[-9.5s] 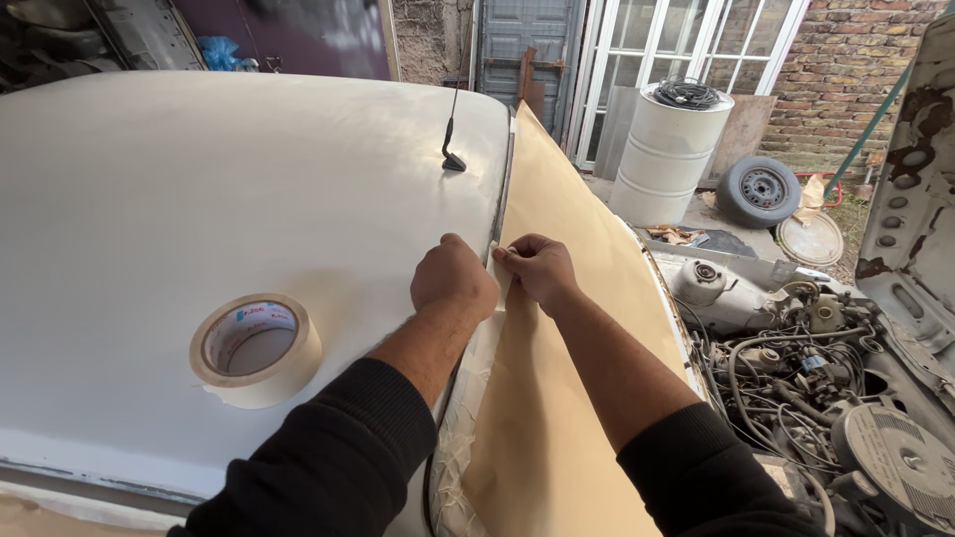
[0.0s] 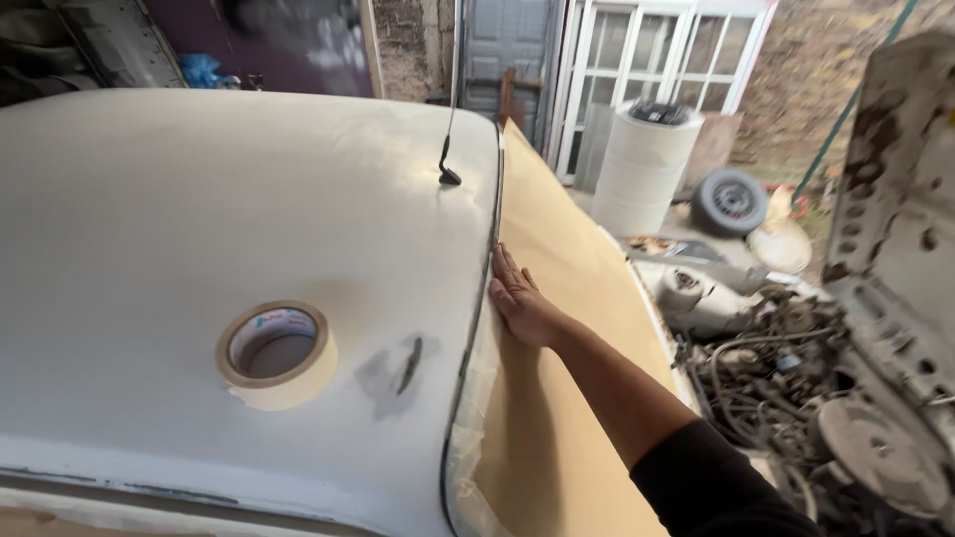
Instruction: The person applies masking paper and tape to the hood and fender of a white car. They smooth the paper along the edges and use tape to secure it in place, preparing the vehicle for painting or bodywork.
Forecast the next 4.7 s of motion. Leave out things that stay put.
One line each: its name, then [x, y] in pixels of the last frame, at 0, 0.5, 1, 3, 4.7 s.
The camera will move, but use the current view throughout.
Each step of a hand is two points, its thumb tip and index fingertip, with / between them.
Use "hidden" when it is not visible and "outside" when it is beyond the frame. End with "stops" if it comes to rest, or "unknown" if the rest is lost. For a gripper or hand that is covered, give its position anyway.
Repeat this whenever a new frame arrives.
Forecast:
roll of masking tape: [278, 354] [278, 354] [278, 354] outside hidden
right hand: [496, 282]/[496, 248] [505, 377]/[499, 323] [574, 312]/[580, 304] outside unknown

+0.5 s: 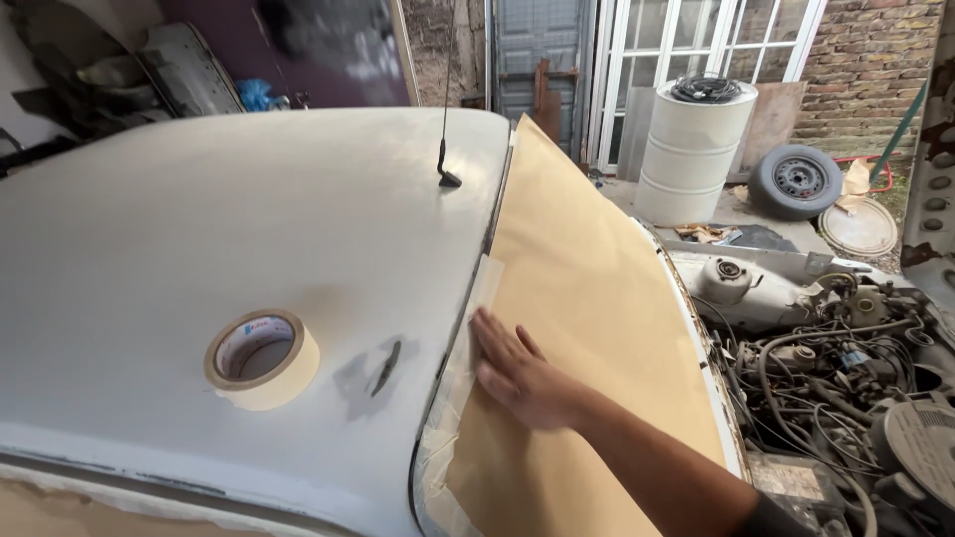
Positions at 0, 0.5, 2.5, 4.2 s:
roll of masking tape: [263, 359] [263, 359] outside hidden
right hand: [480, 366]/[481, 314] [563, 301]/[571, 293] outside unknown

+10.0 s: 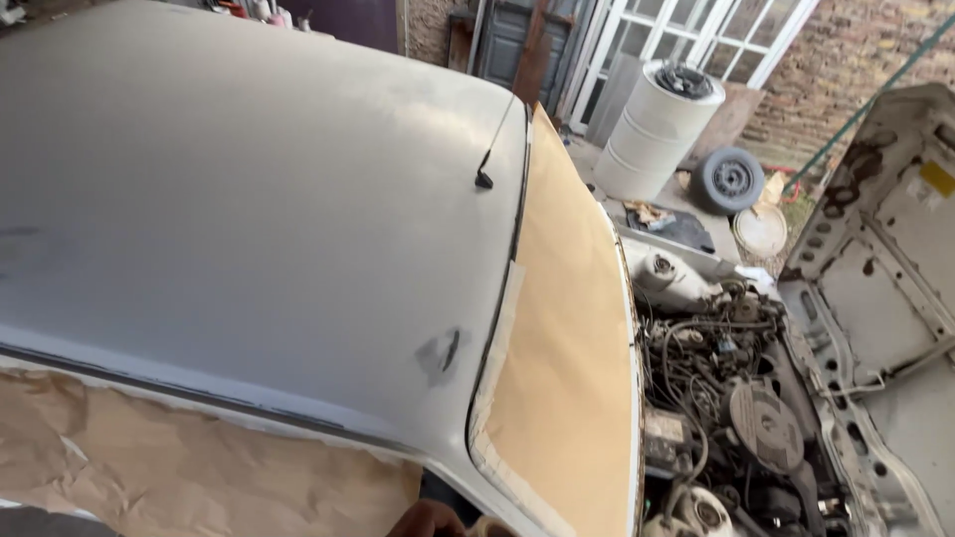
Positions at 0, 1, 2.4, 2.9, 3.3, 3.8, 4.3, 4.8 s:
roll of masking tape: hidden [470, 509] hidden [475, 462] [398, 288] [359, 299] stops
strip of masking tape: hidden [357, 527] hidden hidden hidden [321, 410] [569, 313] [584, 311]

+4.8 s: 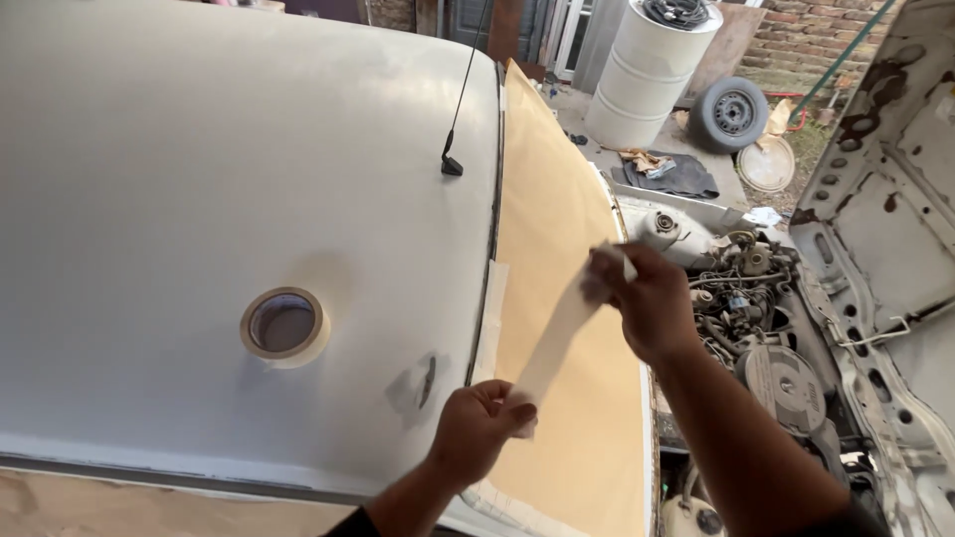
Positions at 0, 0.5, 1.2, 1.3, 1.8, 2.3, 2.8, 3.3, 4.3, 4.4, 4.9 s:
strip of masking tape: [560, 337] [552, 238] [531, 220] [532, 226] [533, 229] [533, 226] [531, 228] [530, 224] [526, 221] stops
left hand: [533, 410]/[532, 405] [529, 297]/[509, 286] [526, 264]/[507, 261] [527, 264]/[509, 259] [530, 261]/[512, 258] [530, 258]/[514, 257] [527, 261]/[510, 257] [527, 257]/[511, 251] [522, 263]/[503, 253] stops
right hand: [601, 264]/[594, 259] [572, 181]/[570, 175] [533, 168]/[538, 169] [532, 172]/[537, 173] [528, 176]/[535, 179] [528, 176]/[532, 179] [525, 178]/[530, 180] [521, 168]/[549, 175] [516, 240]/[548, 232] [515, 247]/[548, 239] [513, 255]/[544, 249]

